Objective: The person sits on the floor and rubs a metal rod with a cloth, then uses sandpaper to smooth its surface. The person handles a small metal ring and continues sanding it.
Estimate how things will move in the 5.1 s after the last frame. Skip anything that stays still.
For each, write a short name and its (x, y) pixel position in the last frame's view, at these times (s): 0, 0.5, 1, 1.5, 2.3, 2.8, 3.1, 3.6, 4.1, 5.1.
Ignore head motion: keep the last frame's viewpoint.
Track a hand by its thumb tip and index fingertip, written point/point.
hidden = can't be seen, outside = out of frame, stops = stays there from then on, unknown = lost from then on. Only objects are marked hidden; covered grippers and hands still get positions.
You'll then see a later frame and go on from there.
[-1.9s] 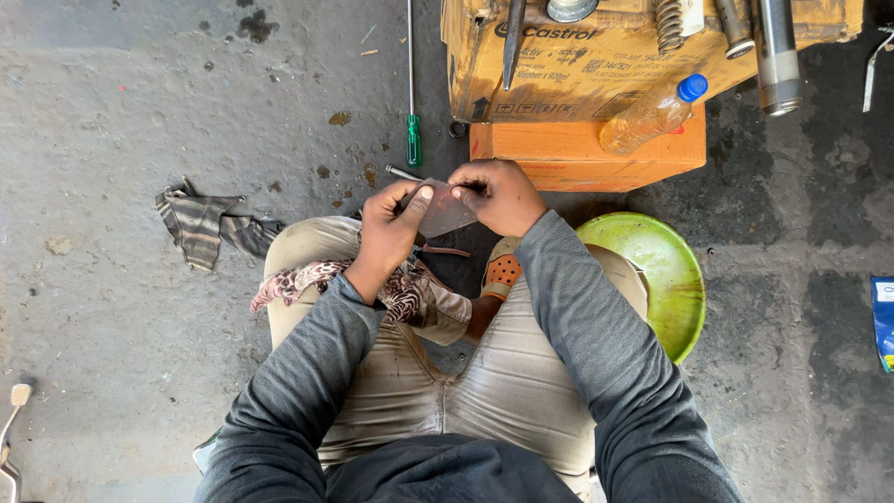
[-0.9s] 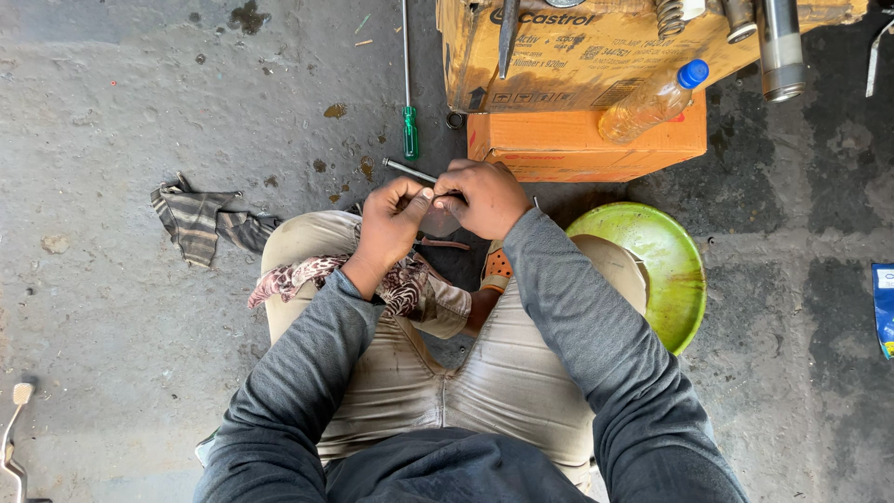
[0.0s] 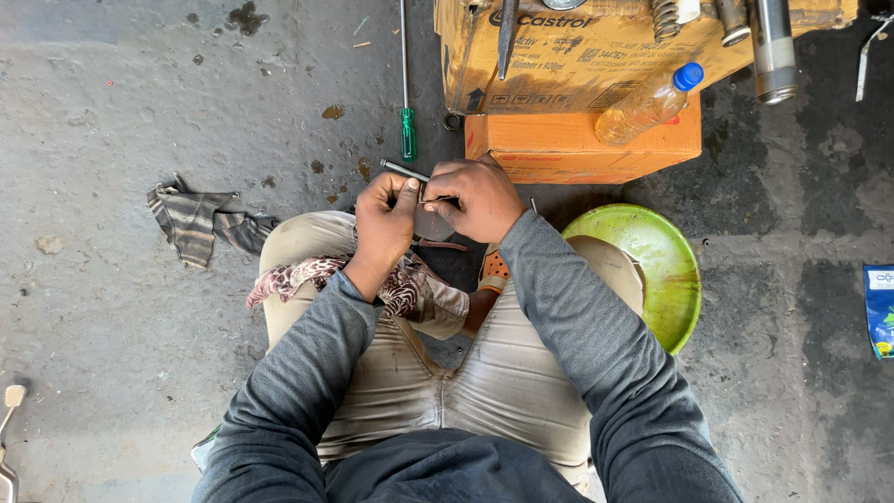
large reddish-brown sandpaper sheet: (432, 219) (433, 201) (422, 187) (419, 188) (420, 195) (419, 197) (415, 188) (416, 172) (418, 179) (415, 170)
left hand: (416, 182)/(417, 194) (420, 181)/(422, 183) (421, 166)/(423, 165) (411, 151)/(426, 143) (421, 168)/(430, 167) (419, 174)/(429, 169) (390, 163)/(403, 165) (408, 178)/(404, 166) (420, 184)/(417, 169) (411, 175)/(405, 163)
right hand: (432, 211)/(434, 203) (432, 184)/(430, 183) (431, 174)/(427, 175) (427, 176)/(421, 171) (434, 204)/(436, 196) (443, 201)/(438, 198) (427, 196)/(432, 192) (427, 179)/(426, 185) (425, 204)/(424, 202) (420, 210)/(422, 203)

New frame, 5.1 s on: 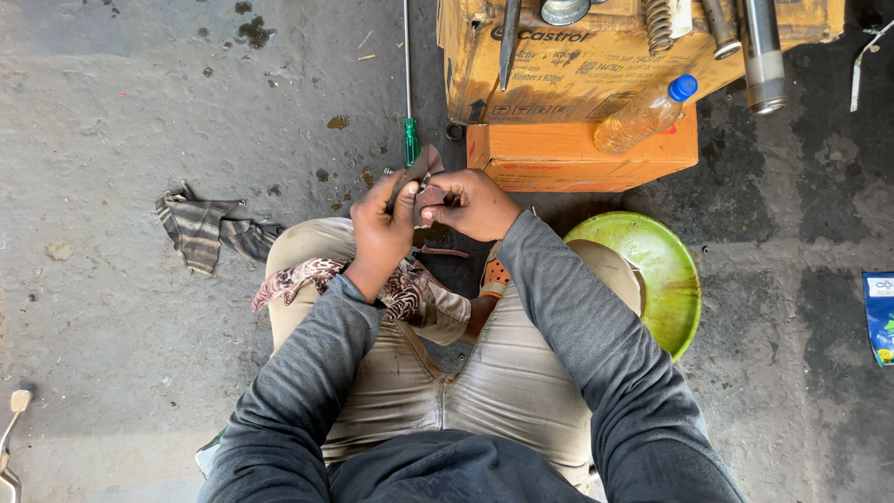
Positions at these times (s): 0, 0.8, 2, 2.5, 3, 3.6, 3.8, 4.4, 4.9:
large reddish-brown sandpaper sheet: (418, 177) (405, 173) (445, 210) (547, 147) (527, 142) (521, 132) stops
small reddish sandpaper piece: (432, 198) (426, 192) (599, 113) (596, 115) (578, 118) (531, 143) (528, 156) (523, 158) (519, 150)
left hand: (415, 183)/(409, 171) (406, 175)/(407, 179) (438, 202)/(427, 186) (547, 159)/(544, 129) (536, 176)/(517, 130) (527, 160)/(521, 135) (527, 167)/(529, 142) (520, 159)/(522, 141) (511, 154)/(511, 131)
right hand: (422, 216)/(425, 210) (423, 222)/(425, 216) (591, 113)/(602, 105) (599, 120)/(611, 107) (581, 141)/(594, 106) (544, 160)/(560, 129) (541, 161)/(542, 135) (523, 172)/(534, 146) (516, 170)/(533, 148)

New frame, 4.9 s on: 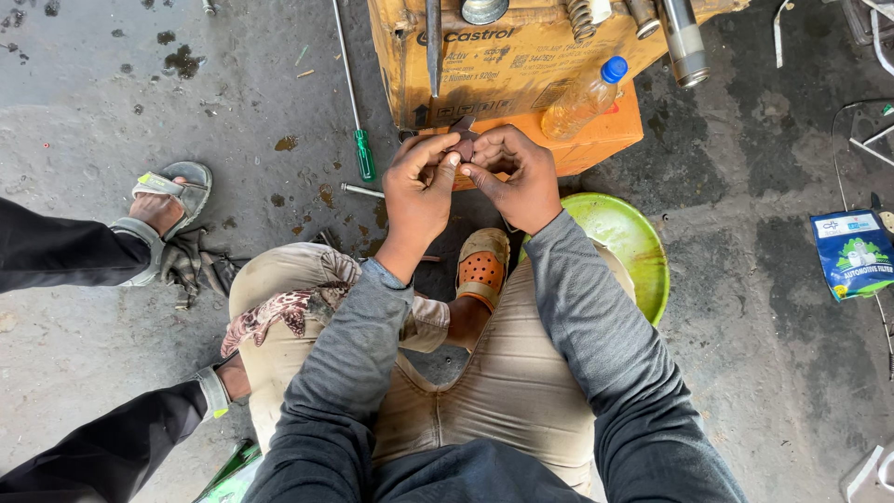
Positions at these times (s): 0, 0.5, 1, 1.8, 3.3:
small reddish sandpaper piece: (465, 149) (468, 154) (469, 171) (462, 168) (462, 163)
left hand: (457, 155)/(454, 132) (454, 156)/(459, 145) (463, 162)/(465, 161) (457, 161)/(459, 152) (459, 157)/(453, 154)

